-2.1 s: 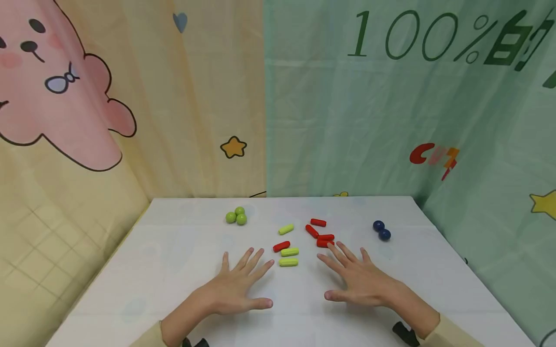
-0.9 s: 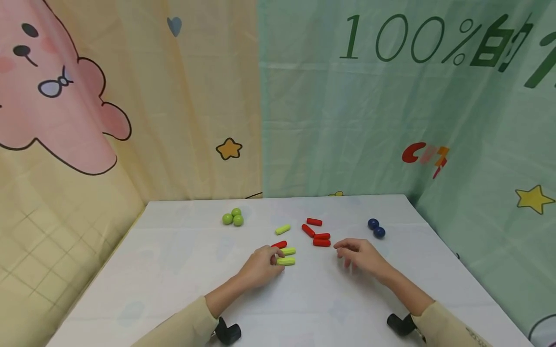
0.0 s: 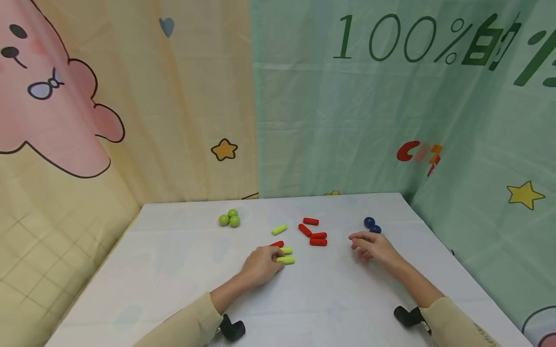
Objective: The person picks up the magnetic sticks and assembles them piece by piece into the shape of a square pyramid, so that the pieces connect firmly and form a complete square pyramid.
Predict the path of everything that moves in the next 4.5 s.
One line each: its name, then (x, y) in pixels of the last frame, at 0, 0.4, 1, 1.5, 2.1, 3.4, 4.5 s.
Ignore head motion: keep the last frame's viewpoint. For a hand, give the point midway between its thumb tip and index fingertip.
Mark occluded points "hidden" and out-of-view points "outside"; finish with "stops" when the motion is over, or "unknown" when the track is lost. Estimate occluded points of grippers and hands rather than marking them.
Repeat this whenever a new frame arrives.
yellow-green magnetic stick: (285, 259) (287, 259) (289, 255) (287, 254) (289, 256) (291, 257) (298, 260)
dark blue magnetic ball: (375, 229) (375, 229) (375, 229) (374, 231) (374, 232) (342, 247) (318, 258)
left hand: (283, 263) (284, 262) (286, 257) (284, 256) (286, 259) (288, 260) (296, 263)
right hand: (350, 241) (367, 232) (378, 228) (378, 229) (376, 233) (342, 247) (317, 259)

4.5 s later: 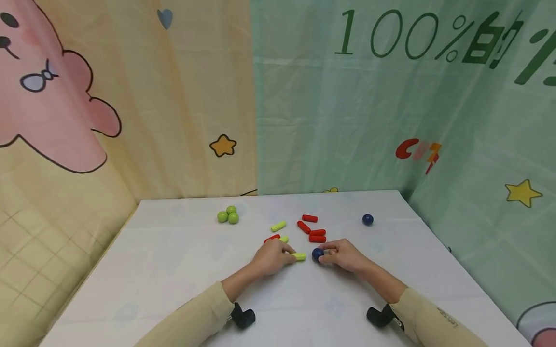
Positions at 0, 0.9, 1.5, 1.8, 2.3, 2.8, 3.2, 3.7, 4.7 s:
left hand: (295, 260) (301, 261) (301, 260) (301, 259) (302, 259) (300, 259) (279, 244) (248, 226) (231, 216)

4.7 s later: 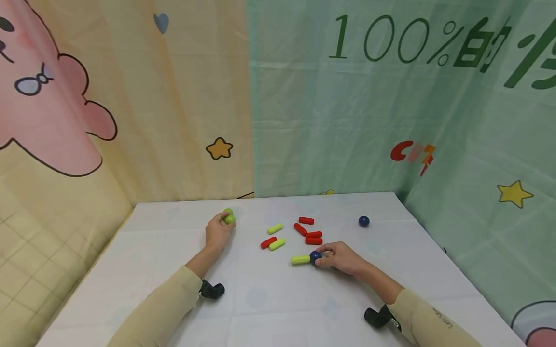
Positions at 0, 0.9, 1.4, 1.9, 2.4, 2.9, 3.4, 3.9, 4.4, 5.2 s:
yellow-green magnetic stick: (301, 259) (301, 259) (301, 259) (301, 259) (301, 259) (301, 259) (302, 261) (309, 265) (317, 266) (328, 270)
green magnetic ball: (229, 220) (235, 225) (246, 232) (265, 247) (280, 256) (286, 260) (288, 263) (296, 274) (312, 282) (332, 286)
left hand: (228, 219) (233, 222) (246, 231) (265, 246) (281, 256) (287, 260) (289, 263) (297, 276) (309, 285) (317, 278)

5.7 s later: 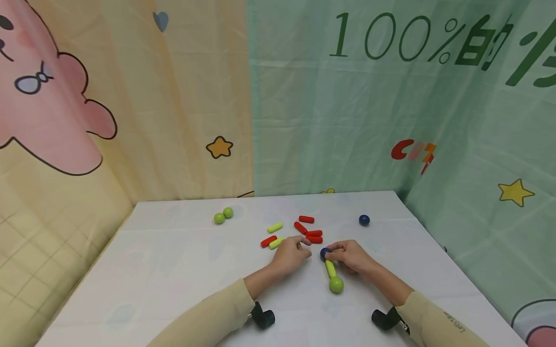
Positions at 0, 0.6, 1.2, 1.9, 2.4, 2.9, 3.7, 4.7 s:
red magnetic stick: (314, 240) (314, 240) (314, 242) (309, 247) (312, 254) stops
left hand: (310, 250) (313, 242) (311, 245) (307, 247) (309, 255) (308, 254) (269, 238) (222, 220)

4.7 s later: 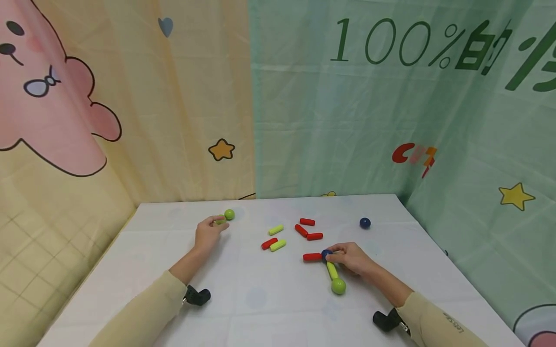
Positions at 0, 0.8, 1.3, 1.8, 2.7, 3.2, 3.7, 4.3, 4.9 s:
green magnetic ball: (220, 221) (220, 220) (221, 221) (223, 225) (264, 247) (287, 255) (297, 259) stops
left hand: (223, 222) (218, 219) (218, 221) (221, 225) (263, 246) (286, 255) (298, 260) (314, 274) (336, 290)

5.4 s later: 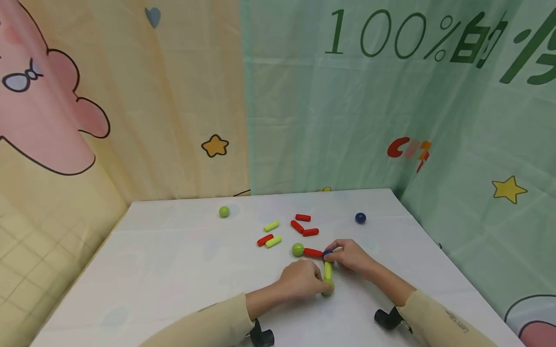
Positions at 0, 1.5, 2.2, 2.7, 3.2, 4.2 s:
dark blue magnetic ball: (328, 254) (342, 270) stops
green magnetic ball: (327, 288) (310, 276) stops
red magnetic stick: (314, 253) (334, 256) stops
green magnetic ball: (298, 250) (327, 243) stops
left hand: (325, 295) (311, 278) (309, 255) (308, 236) (308, 237) (310, 246)
right hand: (324, 257) (331, 237) (326, 242) stops

